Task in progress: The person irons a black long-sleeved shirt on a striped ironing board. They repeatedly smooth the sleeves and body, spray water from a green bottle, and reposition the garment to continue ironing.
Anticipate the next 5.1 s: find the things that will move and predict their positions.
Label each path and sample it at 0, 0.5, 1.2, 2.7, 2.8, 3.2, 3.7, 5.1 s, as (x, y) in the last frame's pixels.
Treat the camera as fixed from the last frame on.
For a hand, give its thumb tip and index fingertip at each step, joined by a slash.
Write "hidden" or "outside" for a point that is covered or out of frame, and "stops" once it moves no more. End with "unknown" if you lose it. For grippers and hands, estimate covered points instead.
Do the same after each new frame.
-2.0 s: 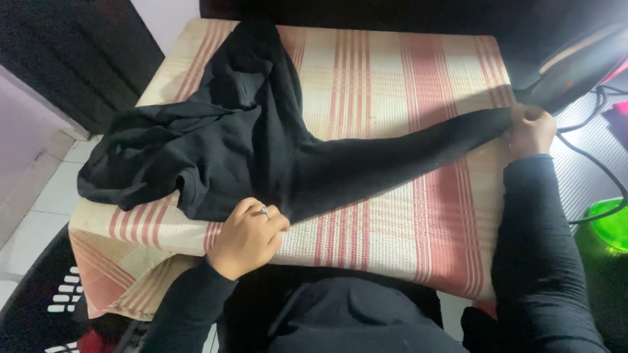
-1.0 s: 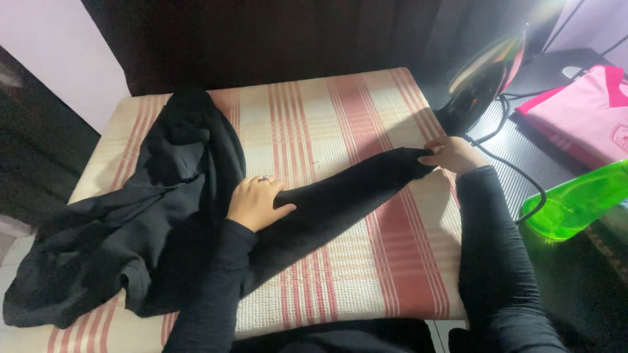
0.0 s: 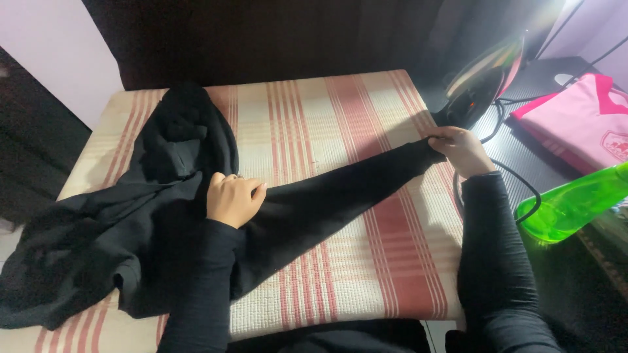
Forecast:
green spray bottle: (574, 204) (574, 204) (574, 204) (574, 204) (574, 204) (574, 204) (574, 204) (444, 342)
left hand: (266, 185)/(258, 191) (263, 177)/(256, 183) (257, 182)/(249, 185) (331, 248)/(339, 220) (330, 247)/(338, 221) (336, 257)/(330, 257) (222, 283)/(218, 268) outside
right hand: (427, 140)/(427, 131) (471, 116)/(476, 111) (439, 134)/(452, 131) (403, 154)/(401, 152) (412, 145)/(410, 143) (508, 127)/(519, 110) (624, 134)/(617, 162) (386, 312)/(393, 327)

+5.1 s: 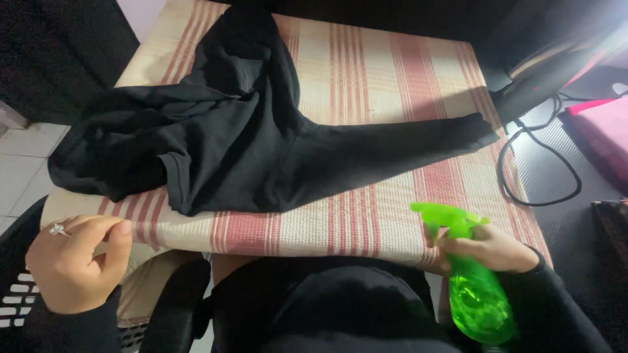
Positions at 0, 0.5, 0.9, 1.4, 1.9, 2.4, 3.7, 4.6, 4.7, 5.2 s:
green spray bottle: (474, 284) (597, 230) (616, 227) outside stops
black and silver clothes iron: (549, 74) (549, 74) (549, 74) (556, 68) (481, 110) (467, 125) (353, 136) (409, 147) (425, 144) (387, 160)
left hand: (126, 219)/(120, 230) (175, 225)/(162, 217) (176, 210)/(147, 197) (174, 210)/(154, 184) (328, 147)/(321, 124) (337, 148)/(325, 120) (271, 200)/(277, 205) (276, 216)/(273, 216) stops
right hand: (440, 242)/(441, 257) outside unknown

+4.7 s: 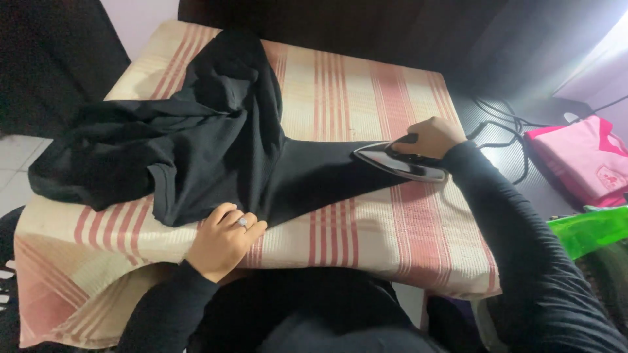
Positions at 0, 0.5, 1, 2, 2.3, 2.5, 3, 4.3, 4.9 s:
black long-sleeved shirt: (231, 152) (231, 152) (231, 152) (223, 146) (221, 143) (222, 143) (222, 149) (214, 149) (214, 149)
black and silver clothes iron: (402, 161) (367, 175) (331, 159) (311, 181) (293, 192) (286, 190) (280, 208) (395, 155) (349, 190)
left hand: (261, 225)/(258, 226) (263, 225)/(260, 224) (261, 231)/(261, 229) (143, 214)/(127, 211) (141, 208)/(130, 204) (138, 209)/(129, 204) (136, 209)/(126, 203) (257, 225)/(258, 218) (252, 219)/(252, 227)
right hand: (392, 148)/(416, 144) (355, 161)/(377, 157) (312, 140)/(341, 140) (303, 181)/(313, 158) (280, 180)/(302, 175) (275, 180)/(293, 169) (270, 197)/(287, 183) (390, 133)/(414, 139) (365, 182)/(353, 163)

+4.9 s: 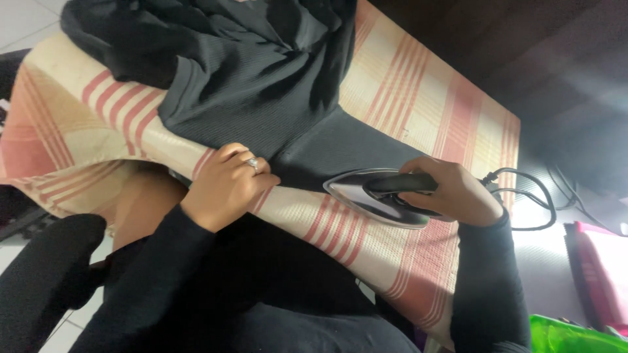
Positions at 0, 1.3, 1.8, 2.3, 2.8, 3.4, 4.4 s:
black and silver clothes iron: (383, 196) (370, 173) (339, 189) (378, 166) (340, 184) (363, 187) (477, 215)
left hand: (273, 176)/(269, 184) (191, 135)/(162, 107) (181, 128)/(162, 122) (172, 125)/(158, 112) (172, 130)/(154, 102) (190, 119)/(189, 92) (347, 194)/(350, 160)
right hand: (404, 197)/(401, 171) (391, 162)/(393, 142) (367, 185)/(366, 162) (409, 152)/(408, 131) (371, 179)/(369, 157) (391, 180)/(381, 159) (502, 209)/(514, 206)

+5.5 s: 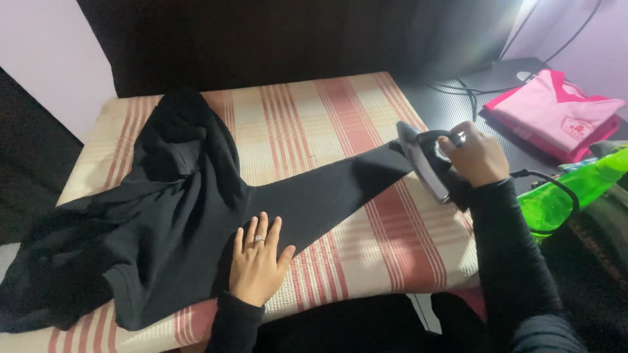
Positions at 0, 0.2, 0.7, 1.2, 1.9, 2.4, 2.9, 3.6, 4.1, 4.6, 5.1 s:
black and silver clothes iron: (430, 162) (420, 156) (414, 147) (405, 169) (355, 181) (299, 202) (254, 265) (193, 299) (351, 188) (431, 115) (459, 94)
left hand: (293, 248)/(277, 218) (293, 249)/(277, 218) (292, 251)/(276, 221) (278, 275)/(257, 240) (247, 329)/(228, 287) (187, 344)/(162, 312) (134, 313)/(118, 317) (80, 351)/(81, 336) (232, 300)/(230, 280) (238, 281)/(235, 268) (238, 277)/(235, 268)
right hand: (443, 139)/(453, 139) (425, 133)/(440, 135) (421, 123)/(434, 123) (405, 142)/(430, 153) (344, 155)/(361, 161) (277, 181)/(302, 179) (231, 254)/(257, 240) (159, 295)/(198, 269) (358, 170)/(341, 161) (443, 90)/(454, 110) (477, 89)/(479, 95)

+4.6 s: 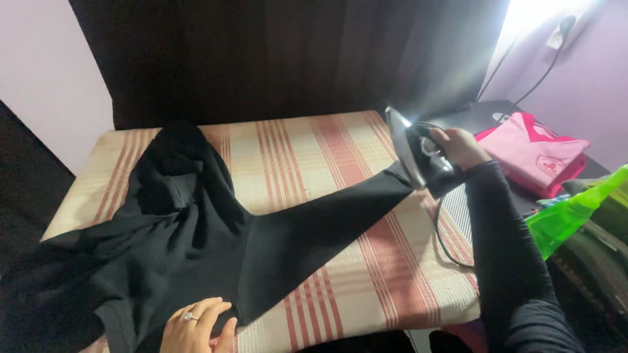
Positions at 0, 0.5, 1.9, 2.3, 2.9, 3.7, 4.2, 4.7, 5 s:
black long-sleeved shirt: (186, 250) (186, 250) outside outside (170, 293) (189, 300) stops
black and silver clothes iron: (420, 152) (444, 134) hidden hidden (438, 139) (451, 128) (372, 216) (371, 223) (335, 236)
left hand: (233, 320)/(229, 306) (234, 317)/(230, 306) outside unknown
right hand: (430, 130)/(441, 148) (461, 130)/(463, 135) (353, 219)/(344, 215) (378, 209)/(375, 208) (395, 194)/(398, 195) (450, 145)/(458, 141) (372, 203)/(391, 199) (370, 208)/(390, 207) (333, 227)/(348, 225)

